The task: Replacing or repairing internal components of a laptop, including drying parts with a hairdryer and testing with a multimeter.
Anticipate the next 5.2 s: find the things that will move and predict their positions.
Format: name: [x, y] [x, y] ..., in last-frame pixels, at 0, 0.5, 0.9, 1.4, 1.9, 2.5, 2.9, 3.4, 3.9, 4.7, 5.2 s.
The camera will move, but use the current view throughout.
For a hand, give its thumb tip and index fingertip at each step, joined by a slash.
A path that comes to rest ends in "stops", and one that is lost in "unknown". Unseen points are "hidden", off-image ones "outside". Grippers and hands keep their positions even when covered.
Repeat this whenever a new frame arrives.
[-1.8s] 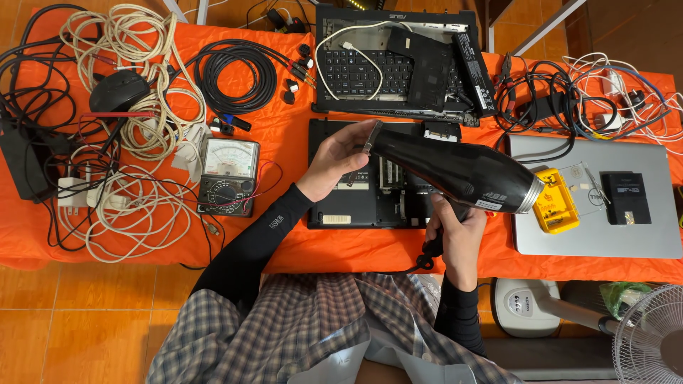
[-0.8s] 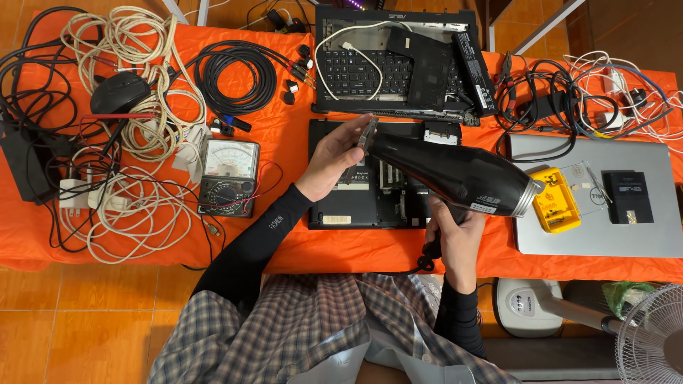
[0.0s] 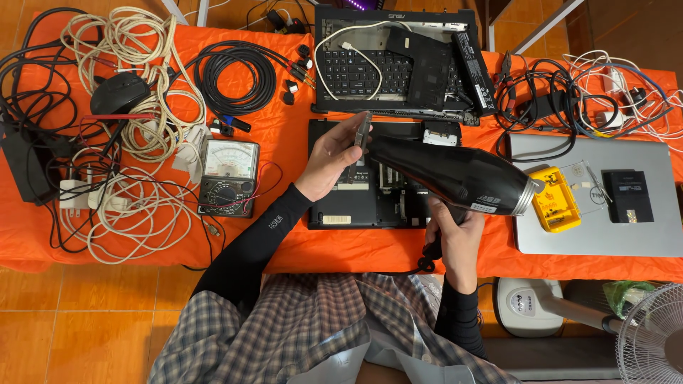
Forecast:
left hand: [357, 151]/[365, 115] [356, 148]/[363, 114] [356, 146]/[361, 112] [352, 141]/[358, 108] [348, 135]/[356, 106] [347, 135]/[354, 107] [344, 131]/[354, 107] stops

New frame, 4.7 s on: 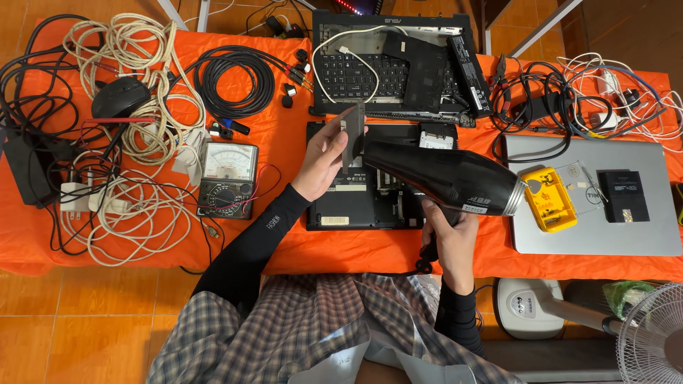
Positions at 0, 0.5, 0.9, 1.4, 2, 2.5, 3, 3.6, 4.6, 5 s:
dark gray metal drive caddy: [352, 133] [352, 133] [351, 134] [354, 133] [361, 134] [364, 140] [364, 143] [365, 145] [359, 144] [361, 151]
left hand: [343, 134]/[355, 111] [339, 132]/[355, 111] [337, 132]/[355, 110] [346, 141]/[356, 111] [352, 146]/[365, 122] [354, 147]/[368, 124] [356, 151]/[370, 129] [356, 152]/[371, 128] [344, 136]/[364, 119] [347, 144]/[365, 132]

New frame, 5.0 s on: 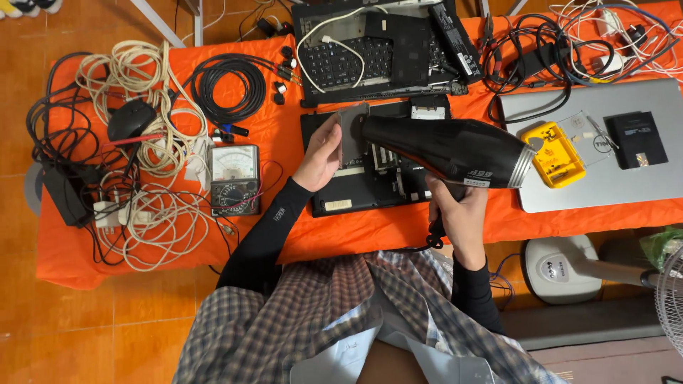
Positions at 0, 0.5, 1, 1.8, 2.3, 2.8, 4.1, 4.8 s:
black hairdryer: [451, 149] [441, 146] [437, 142] [436, 143] [432, 139] [434, 142] [467, 129] [446, 147]
dark gray metal drive caddy: [352, 132] [345, 123] [324, 107] [327, 112] [328, 110] [333, 112] [363, 118] [338, 116]
left hand: [336, 127]/[354, 113] [342, 138]/[341, 101] [322, 116]/[321, 85] [315, 114]/[321, 85] [313, 109]/[327, 84] [320, 110]/[329, 82] [359, 132]/[364, 97] [328, 118]/[326, 92]
right hand: [431, 178]/[431, 182] [427, 177]/[422, 179] [427, 174]/[424, 176] [425, 173]/[428, 183] [422, 169]/[423, 179] [422, 171]/[422, 179] [446, 161]/[444, 165] [433, 177]/[433, 185]

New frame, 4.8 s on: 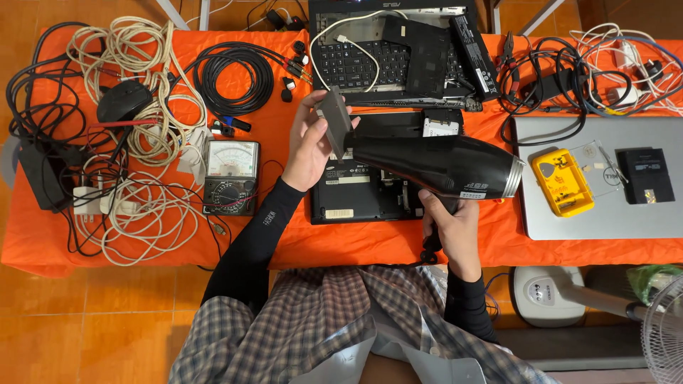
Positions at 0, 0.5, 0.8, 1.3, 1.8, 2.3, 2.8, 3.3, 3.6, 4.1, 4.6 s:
black hairdryer: [440, 164] [458, 165] [484, 170] [505, 179] [521, 177] [526, 181] [518, 170] [442, 111] [420, 107] [415, 111] [416, 113]
dark gray metal drive caddy: [335, 122] [329, 119] [336, 105] [402, 43] [408, 52] stops
silver Transcend SSD: [441, 128] [441, 128] [441, 128] [441, 128] [441, 128] [428, 144] [404, 126] [310, 100] [301, 100] [305, 89] [312, 85]
left hand: [325, 121]/[326, 95] [303, 102]/[327, 81] [311, 86]/[332, 75] [388, 18]/[397, 26] [418, 180]/[421, 99] [417, 170]/[439, 114] [398, 164]/[409, 99] [299, 113]/[299, 72] [280, 110]/[295, 78] [280, 104]/[305, 77] [283, 101]/[309, 72]
right hand: [424, 192]/[423, 200] [436, 192]/[435, 202] [458, 195]/[455, 199] [477, 201]/[476, 204] [489, 199]/[488, 209] [493, 204]/[490, 211] [489, 195]/[486, 200] [430, 151]/[432, 167] [417, 148]/[415, 152] [412, 148]/[409, 146] [411, 151]/[410, 150]

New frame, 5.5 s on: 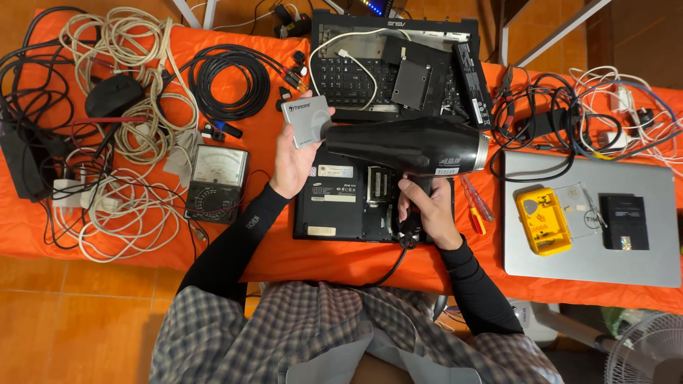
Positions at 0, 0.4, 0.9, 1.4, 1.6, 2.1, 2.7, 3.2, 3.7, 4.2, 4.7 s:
black hairdryer: [412, 146] [406, 151] [408, 151] [419, 149] [419, 150] [423, 150] stops
left hand: [286, 123]/[310, 94] [289, 127]/[311, 99] [291, 130]/[310, 101] [298, 132]/[307, 101] [303, 140]/[306, 105] [306, 138]/[297, 95] [291, 130]/[309, 95] [293, 134]/[300, 100] [288, 122]/[302, 116] [302, 125]/[316, 112] [277, 119]/[312, 105]

